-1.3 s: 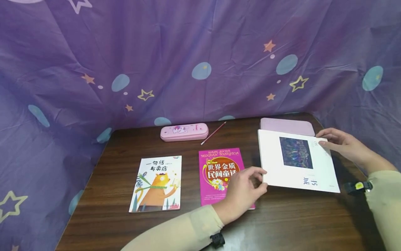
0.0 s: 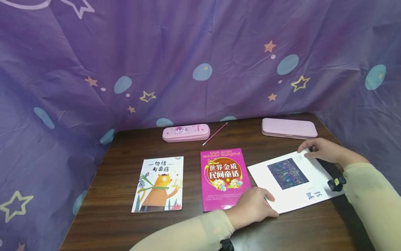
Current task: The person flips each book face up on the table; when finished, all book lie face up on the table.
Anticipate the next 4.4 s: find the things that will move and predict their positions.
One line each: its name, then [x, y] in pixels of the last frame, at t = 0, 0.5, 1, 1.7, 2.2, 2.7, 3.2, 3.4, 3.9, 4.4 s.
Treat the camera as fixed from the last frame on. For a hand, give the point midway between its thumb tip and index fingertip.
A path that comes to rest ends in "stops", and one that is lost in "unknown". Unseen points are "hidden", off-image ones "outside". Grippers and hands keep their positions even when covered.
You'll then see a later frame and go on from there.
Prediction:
left hand: [280, 205] [280, 205] [269, 189] [256, 169] [257, 169] [258, 171] [262, 182] [264, 186] [271, 193] [276, 197]
right hand: [303, 154] [300, 155] [307, 161] [328, 181] [334, 184] [334, 182] [329, 170] [325, 165] [316, 157] [307, 151]

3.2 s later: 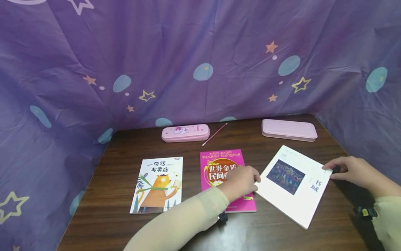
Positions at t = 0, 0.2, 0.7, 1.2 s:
left hand: [262, 183] [264, 188] [271, 195] [276, 199]
right hand: [329, 172] [325, 167] [316, 159] [307, 152]

